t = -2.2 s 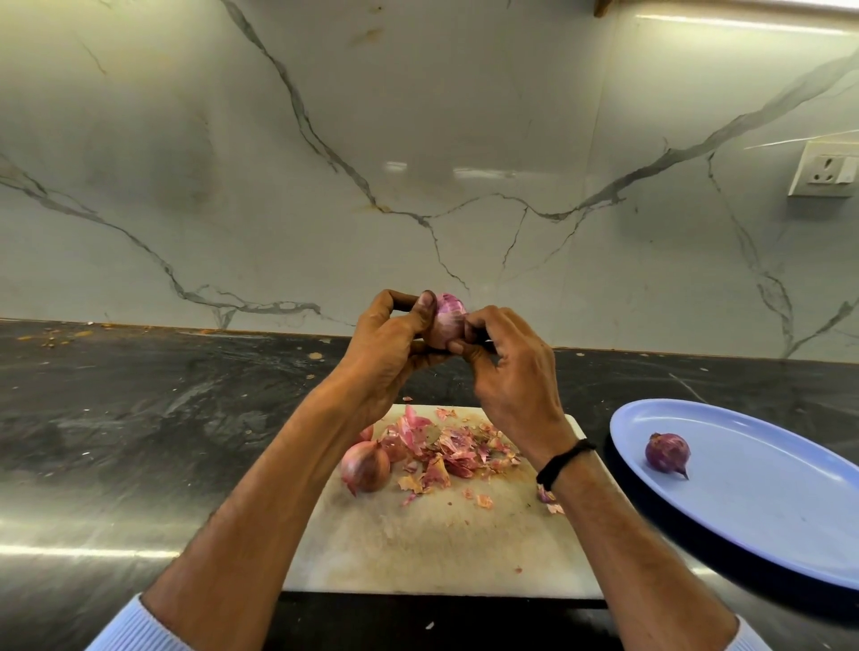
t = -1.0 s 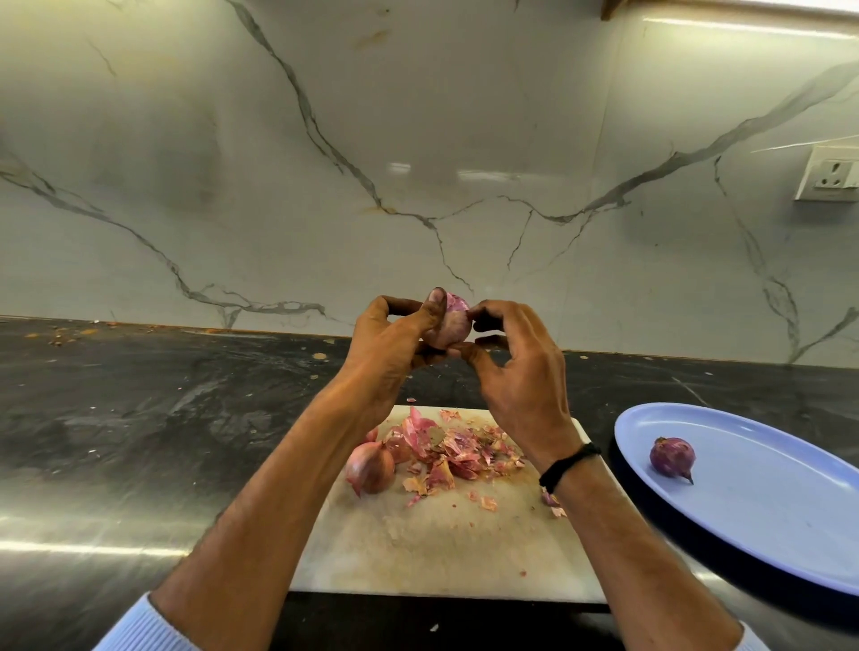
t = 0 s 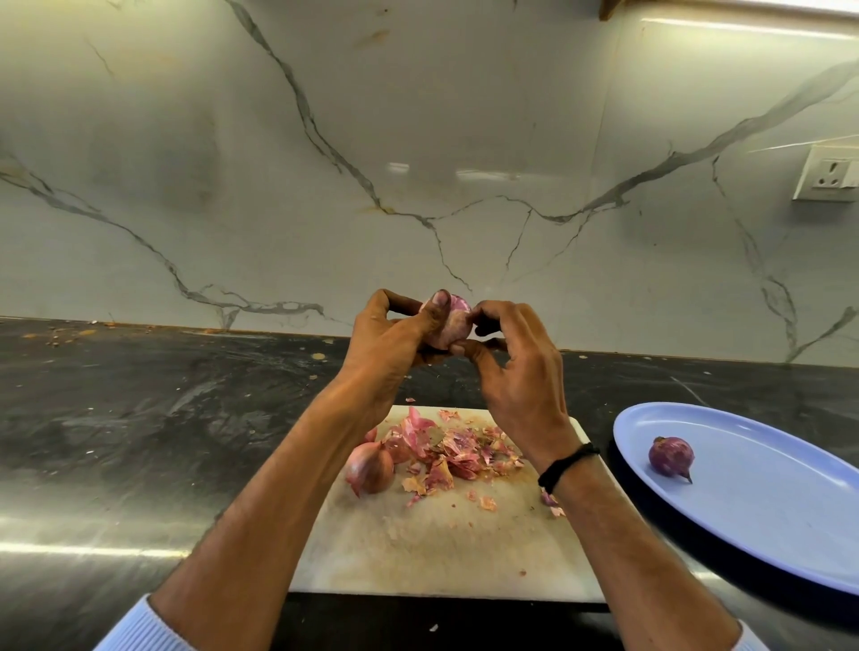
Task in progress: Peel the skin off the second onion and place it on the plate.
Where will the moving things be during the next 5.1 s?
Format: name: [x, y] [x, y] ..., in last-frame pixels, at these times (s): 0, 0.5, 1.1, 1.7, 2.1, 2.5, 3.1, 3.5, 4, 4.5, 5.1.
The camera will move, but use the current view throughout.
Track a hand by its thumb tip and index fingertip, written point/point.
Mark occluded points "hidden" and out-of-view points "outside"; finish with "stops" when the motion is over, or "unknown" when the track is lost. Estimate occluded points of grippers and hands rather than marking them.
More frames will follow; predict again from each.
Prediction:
left hand: [445, 297]/[426, 306] [448, 298]/[424, 307] [452, 301]/[421, 309] [449, 298]/[420, 307] [454, 305]/[443, 301] [441, 302]/[445, 299] [446, 301]/[444, 295] [429, 294]/[435, 300] [437, 295]/[438, 301] stops
right hand: [462, 343]/[473, 317] [467, 342]/[471, 325] [475, 343]/[473, 322] [467, 344]/[468, 328] [462, 347]/[469, 312] [470, 343]/[475, 323] [476, 342]/[475, 325] [469, 342]/[472, 331] [466, 330]/[476, 315] [485, 326]/[487, 327] [465, 343]/[470, 306]

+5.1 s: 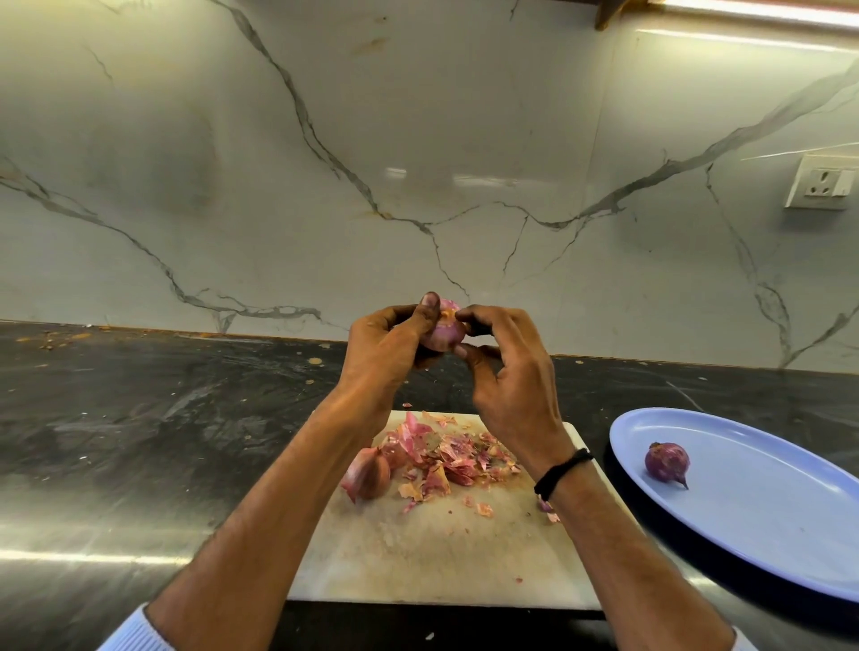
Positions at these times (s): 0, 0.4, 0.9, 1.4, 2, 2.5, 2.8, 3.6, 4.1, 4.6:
partly peeled red onion: [442, 326] [447, 336] [443, 333] [444, 328] [445, 331] [428, 315] [426, 318] [450, 332] [450, 331] [430, 318]
left hand: [435, 296]/[439, 310] [443, 303]/[451, 319] [431, 296]/[444, 316] [436, 298]/[448, 319] [436, 295]/[446, 320] [407, 292]/[419, 314] [398, 309]/[413, 315] [439, 299]/[454, 329] [437, 297]/[456, 331] [396, 289]/[425, 313]
right hand: [462, 349]/[467, 312] [459, 355]/[465, 319] [463, 352]/[474, 313] [454, 351]/[466, 332] [472, 334]/[471, 317] [480, 334]/[476, 327] [491, 345]/[491, 312] [452, 350]/[470, 320] [467, 345]/[475, 331] [485, 345]/[486, 323]

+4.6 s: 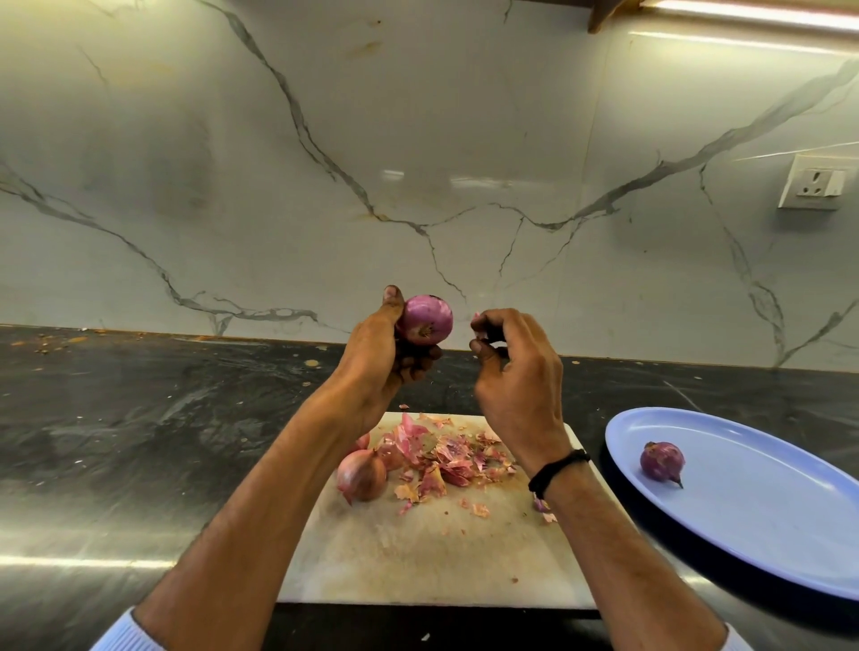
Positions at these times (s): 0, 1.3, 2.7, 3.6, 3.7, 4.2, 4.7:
partly peeled red onion: [425, 319] [449, 318] [451, 315] [447, 319] [441, 318] [444, 322] [418, 308]
left hand: [391, 291]/[420, 314] [427, 321]/[441, 305] [435, 318]/[444, 301] [431, 320]/[441, 303] [425, 329]/[435, 301] [432, 322]/[435, 304] [398, 318]/[410, 311]
right hand: [480, 346]/[481, 325] [462, 343]/[478, 305] [453, 337]/[471, 303] [459, 338]/[468, 318] [468, 331]/[478, 301] [478, 333]/[480, 326] [485, 341]/[480, 331]

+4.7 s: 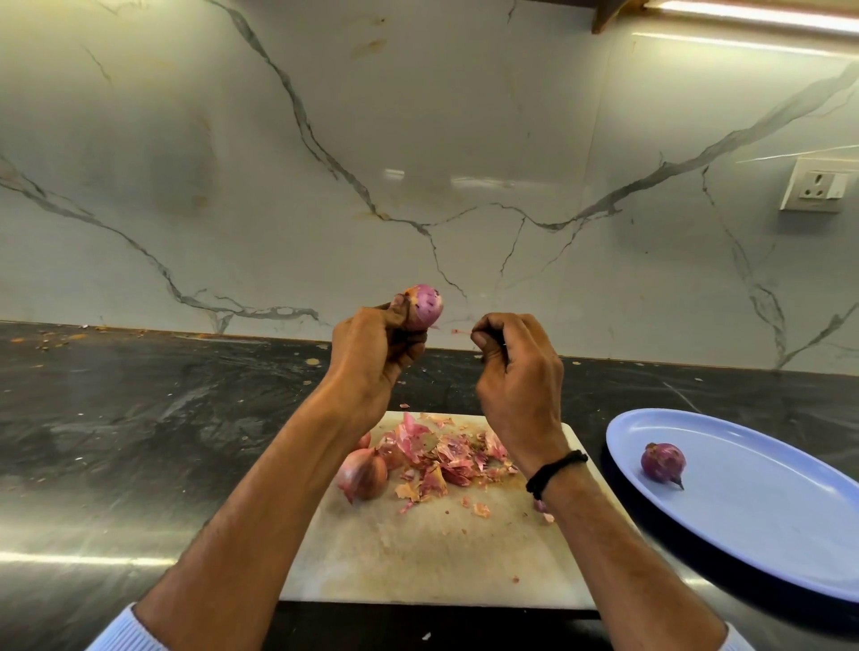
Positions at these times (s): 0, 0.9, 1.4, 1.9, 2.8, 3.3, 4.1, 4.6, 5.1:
partly peeled red onion: [420, 307] [448, 329] [445, 324] [444, 331] [433, 317] [435, 319] [444, 328] stops
left hand: [400, 318]/[412, 311] [429, 300]/[441, 326] [424, 300]/[437, 323] [430, 304]/[441, 329] [410, 314]/[442, 332] [415, 316]/[435, 334] [422, 330]/[440, 323] [430, 326]/[448, 331] [427, 325]/[445, 326]
right hand: [487, 341]/[482, 331] [464, 347]/[473, 318] [464, 339]/[476, 309] [468, 339]/[473, 322] [473, 334]/[494, 323] [471, 337]/[482, 326] [460, 340]/[471, 313] [470, 334]/[480, 326] [472, 332]/[479, 306]

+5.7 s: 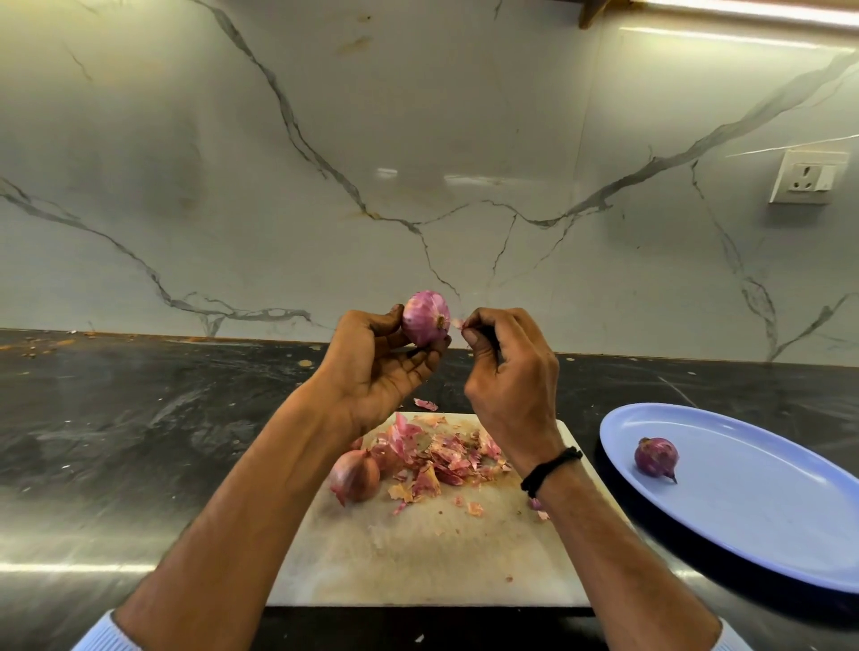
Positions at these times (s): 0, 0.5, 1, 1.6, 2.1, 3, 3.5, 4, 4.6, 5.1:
partly peeled red onion: [425, 318] [427, 319] [439, 323] [436, 321] [439, 318] [439, 321] [440, 318] [440, 317] [434, 328] [434, 333]
left hand: [403, 320]/[434, 323] [410, 324]/[424, 318] [419, 335]/[443, 322] [433, 320]/[439, 317] [426, 304]/[439, 300] [424, 302]/[438, 295] [424, 301]/[438, 296] [423, 299]/[438, 298] [424, 293]/[439, 310] [429, 295]/[439, 313]
right hand: [478, 335]/[476, 325] [476, 334]/[487, 332] [443, 335]/[465, 313] [454, 331]/[468, 309] [443, 345]/[460, 306] [446, 343]/[460, 305] [452, 340]/[467, 316] [453, 337]/[462, 329] [443, 350]/[452, 316] [444, 349]/[453, 323]

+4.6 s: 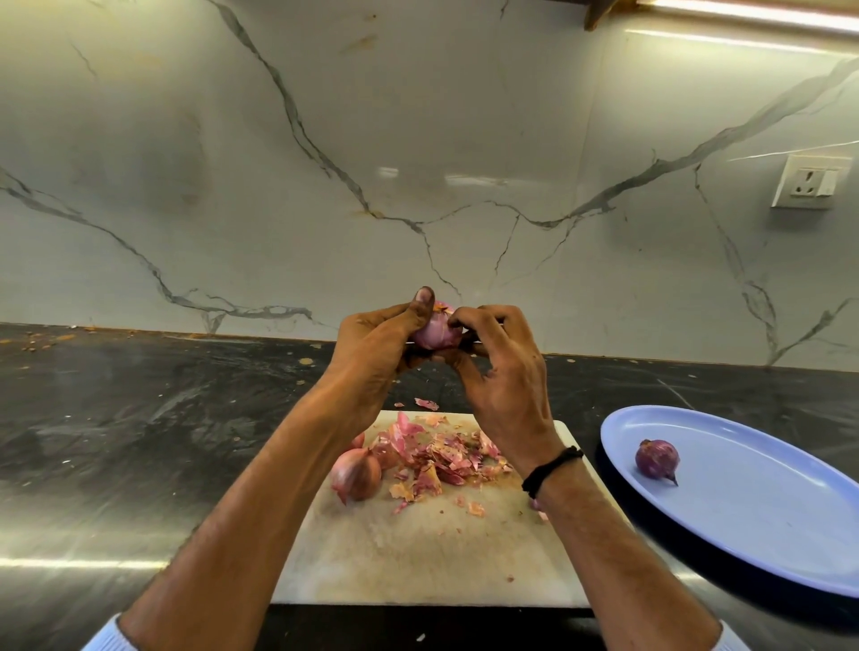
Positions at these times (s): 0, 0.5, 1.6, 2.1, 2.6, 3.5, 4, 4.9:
partly peeled red onion: [438, 328] [438, 332] [434, 326] [420, 327] [425, 332] [423, 331] [428, 339] [407, 315]
left hand: [428, 292]/[442, 309] [433, 295]/[442, 312] [415, 302]/[426, 322] [396, 318]/[409, 318] [416, 287]/[424, 321] [412, 293]/[423, 320] [421, 298]/[429, 327] [394, 315]/[418, 316]
right hand: [446, 349]/[456, 316] [447, 349]/[456, 323] [486, 343]/[470, 327] [483, 330]/[491, 316] [433, 354]/[449, 318] [447, 340]/[455, 318] [468, 343]/[455, 325] [506, 333]/[504, 323]

